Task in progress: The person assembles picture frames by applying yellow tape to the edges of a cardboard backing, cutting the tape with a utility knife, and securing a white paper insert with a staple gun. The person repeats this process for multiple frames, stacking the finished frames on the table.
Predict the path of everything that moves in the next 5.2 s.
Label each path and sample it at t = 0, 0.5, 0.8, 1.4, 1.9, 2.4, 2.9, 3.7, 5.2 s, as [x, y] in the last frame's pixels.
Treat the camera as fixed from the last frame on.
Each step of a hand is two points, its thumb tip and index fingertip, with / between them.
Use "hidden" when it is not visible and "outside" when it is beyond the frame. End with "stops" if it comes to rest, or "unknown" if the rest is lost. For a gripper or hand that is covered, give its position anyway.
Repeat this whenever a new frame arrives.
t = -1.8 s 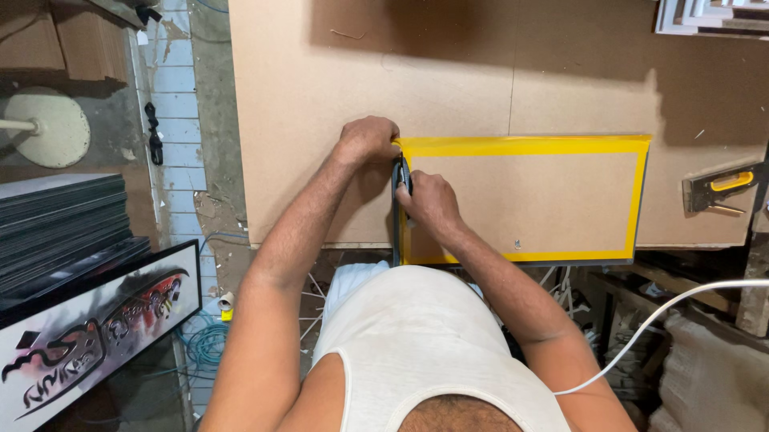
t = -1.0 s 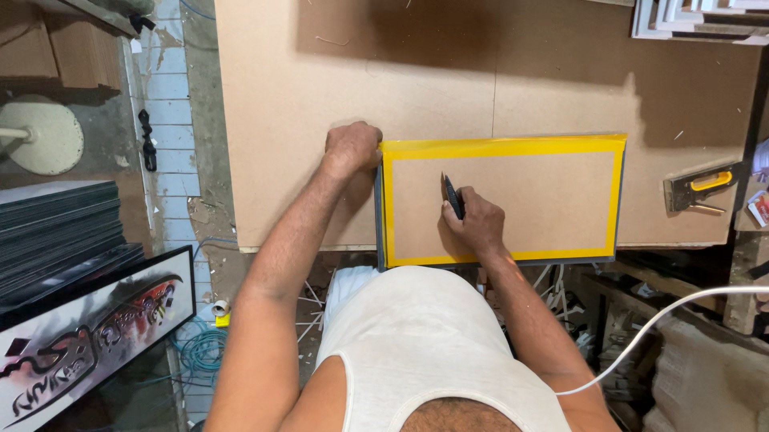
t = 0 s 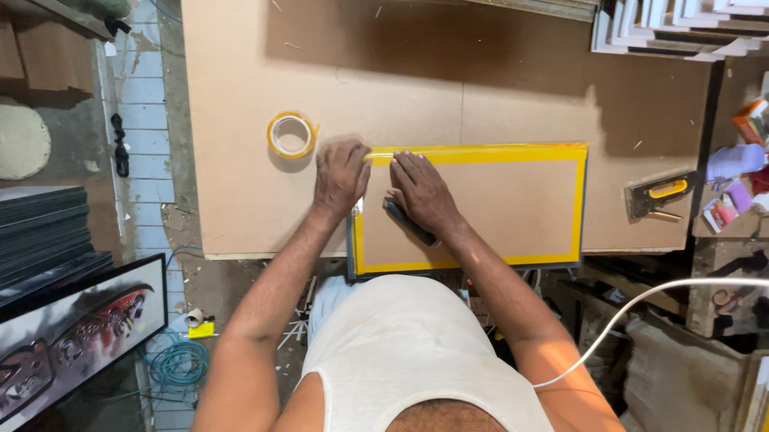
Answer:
picture frame with yellow-taped backing: [469, 210] [469, 210] [469, 210] [469, 210] [469, 210] [534, 210] [498, 214] [686, 211] [497, 232]
black utility knife: [410, 223] [410, 223] [410, 223] [410, 223] [414, 222] [606, 147] [631, 135] stops
white paper corner protector: hidden hidden hidden hidden hidden hidden hidden [681, 166] [593, 236]
left hand: [365, 162]/[363, 144] [380, 162]/[378, 153] [373, 158]/[369, 155] [377, 155]/[374, 151] [415, 216]/[381, 195] [575, 245]/[553, 183] [483, 270]/[510, 226] [715, 180]/[727, 151] [500, 267]/[517, 235]
right hand: [390, 191]/[395, 159] [525, 163]/[531, 150] [548, 152]/[552, 147] [490, 161]/[495, 152] [677, 210]/[683, 212] [731, 159]/[759, 152] [749, 154]/[747, 153] [653, 169]/[664, 163] [608, 233]/[608, 229]

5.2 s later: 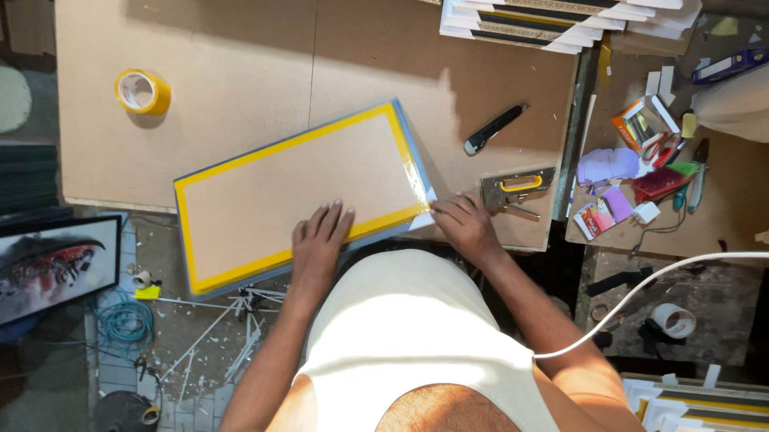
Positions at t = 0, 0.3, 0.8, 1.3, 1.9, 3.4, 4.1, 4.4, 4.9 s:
picture frame with yellow-taped backing: [303, 199] [306, 194] [307, 194] [306, 195] [305, 195] [488, 223] [284, 347] [261, 355] [265, 362]
metal staple gun with yellow grip: [517, 191] [517, 191] [520, 194] [461, 213] [462, 209] [477, 183] stops
white paper corner protector: [422, 220] [427, 201] [439, 195] [439, 194] [439, 194] hidden hidden hidden hidden
white paper corner protector: hidden hidden hidden hidden hidden hidden hidden [604, 127] [446, 75]
left hand: [337, 243]/[349, 211] [389, 248]/[395, 191] [431, 210]/[429, 190] [431, 209]/[431, 189] [427, 209]/[430, 183] [442, 231]/[393, 228] [437, 209]/[354, 189] [431, 228]/[396, 188] [424, 187]/[363, 99]
right hand: [438, 219]/[435, 213] [442, 204]/[436, 200] [499, 220]/[524, 185] [446, 218]/[467, 219] [445, 211]/[468, 211] [590, 167]/[618, 153] [590, 155]/[597, 148] [616, 131]/[623, 129] [482, 104]/[512, 66]

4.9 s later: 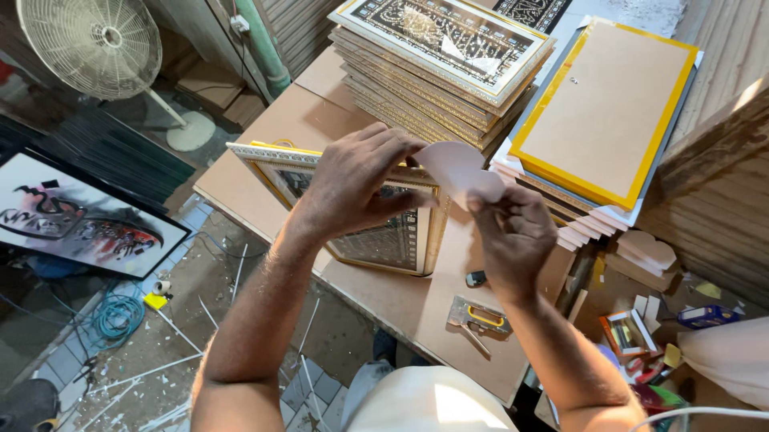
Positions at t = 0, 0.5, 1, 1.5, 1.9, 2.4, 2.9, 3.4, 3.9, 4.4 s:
picture frame with yellow-taped backing: [348, 210] [357, 199] [346, 203] [352, 287] [358, 327] [354, 327] [345, 326] [325, 278] [340, 261] [338, 262]
white paper corner protector: [459, 170] [448, 172] [441, 199] [418, 332] [422, 408] [439, 373] [439, 362] [408, 322] [425, 318] [428, 316]
left hand: [432, 198]/[425, 151] [433, 179]/[435, 143] [428, 218]/[427, 184] [293, 350]/[308, 293] outside/[338, 378] [327, 397]/[332, 367] [318, 368]/[328, 343] [327, 349]/[334, 329] [404, 356]/[407, 311] [430, 330]/[425, 312]
right hand: [477, 202]/[494, 190] [460, 196]/[478, 185] [430, 210]/[454, 199] [416, 358]/[437, 320] [421, 421]/[439, 392] [435, 390]/[451, 364] [436, 381]/[459, 355] [407, 322]/[416, 315] [438, 326]/[430, 316] [463, 346]/[475, 328]

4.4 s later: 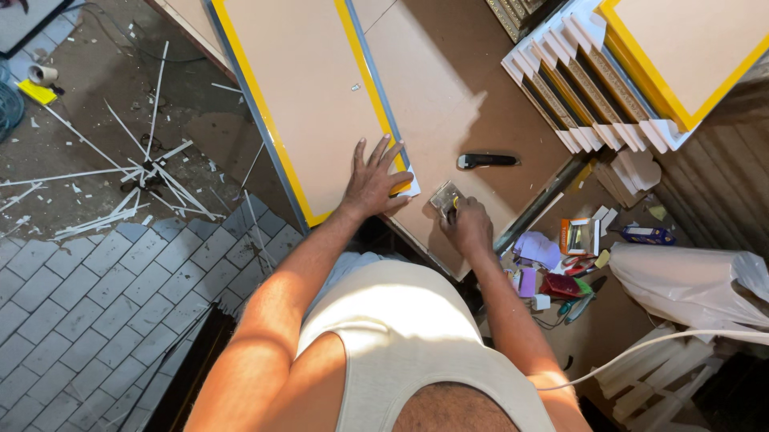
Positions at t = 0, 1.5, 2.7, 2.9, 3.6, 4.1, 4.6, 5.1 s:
picture frame with yellow-taped backing: [310, 96] [300, 72] [353, 47] [361, 39] [396, 51] [377, 52] [333, 95] [321, 113]
metal staple gun with yellow grip: [449, 204] [501, 195] stops
white paper corner protector: [411, 186] hidden hidden hidden hidden hidden hidden [451, 73]
white paper corner protector: hidden hidden [571, 234] [539, 172] [504, 142] [495, 158] [430, 204] [421, 184]
left hand: [410, 202]/[408, 182] [326, 105]/[308, 99] [452, 153]/[451, 127] [474, 149]/[482, 128] [499, 133]/[513, 118] [482, 156]/[490, 146] [319, 131]/[348, 107] [356, 200]/[394, 162]
right hand: [439, 222]/[455, 206] [432, 186]/[440, 163] [576, 244]/[576, 247] [537, 197]/[540, 195] [487, 156]/[499, 157] [474, 165]/[495, 162] [429, 212]/[447, 208] [427, 199]/[426, 188]

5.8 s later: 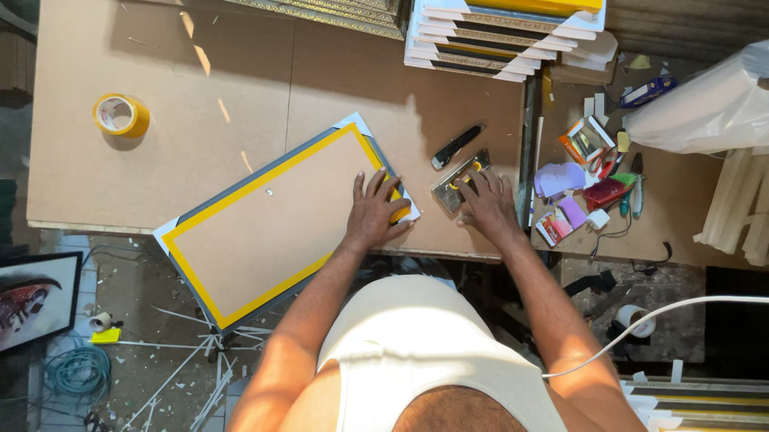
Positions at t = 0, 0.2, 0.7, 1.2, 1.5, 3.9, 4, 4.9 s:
picture frame with yellow-taped backing: [288, 223] [289, 223] [288, 223] [289, 223] [288, 224] hidden [274, 183] [192, 212]
metal staple gun with yellow grip: [463, 184] [458, 203] [434, 223] [430, 225] [442, 212] [467, 196] stops
white paper corner protector: [163, 232] [163, 232] [163, 232] [163, 232] [163, 232] hidden hidden outside
left hand: [411, 225]/[407, 206] [411, 226]/[407, 207] [413, 224]/[407, 206] [410, 224]/[408, 205] [393, 224]/[383, 185] unknown
right hand: [461, 227]/[459, 183] [458, 222]/[458, 201] [423, 232]/[443, 229] [416, 229]/[438, 230] [424, 224]/[449, 213] [546, 186]/[551, 182] [557, 190]/[562, 181] [383, 136]/[408, 108]

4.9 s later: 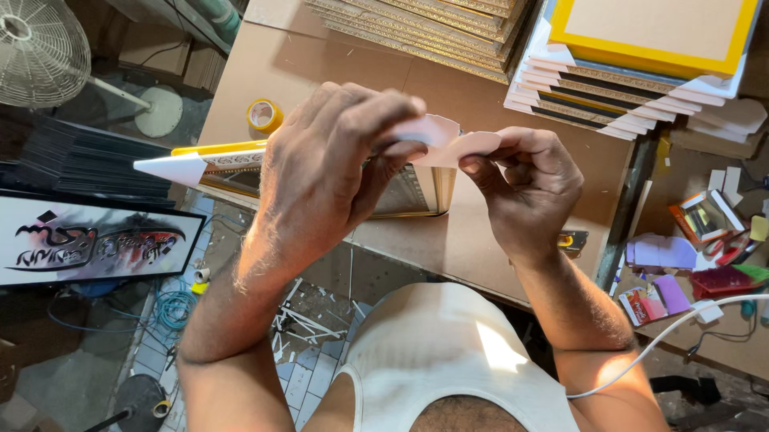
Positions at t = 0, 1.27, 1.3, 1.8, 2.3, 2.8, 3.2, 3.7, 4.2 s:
picture frame with yellow-taped backing: [312, 180] [349, 247] [351, 241] [363, 212] [359, 214] [364, 219] [362, 215] [369, 213] [422, 126]
metal staple gun with yellow grip: [571, 242] [571, 242] [571, 242] [571, 242] [522, 258] [491, 264] [490, 264] [544, 250] [544, 250]
white paper corner protector: [171, 168] [312, 373] [325, 364] [389, 323] [389, 323] [389, 323] [389, 323] [407, 319] [562, 141]
white paper corner protector: hidden [286, 188] [281, 186] [277, 182] hidden hidden hidden [272, 178] [296, 42]
white paper corner protector: hidden [367, 135] [361, 132] [348, 124] hidden hidden hidden [340, 118] hidden
white paper corner protector: [445, 142] [436, 299] [439, 304] [472, 252] [473, 254] [468, 252] [469, 255] [481, 241] hidden
left hand: [423, 149]/[407, 97] [375, 336]/[383, 295] [382, 323]/[390, 287] [471, 274]/[468, 243] [479, 268]/[470, 253] [476, 268]/[468, 253] [481, 269]/[471, 248] [372, 260]/[368, 263] [412, 252]/[400, 224]
right hand: [467, 163]/[495, 142] [452, 306]/[448, 306] [457, 297]/[452, 296] [491, 260]/[477, 252] [521, 273]/[531, 258] [485, 274]/[503, 267] [480, 269]/[506, 267] [478, 278]/[472, 246] [530, 185]/[538, 185]

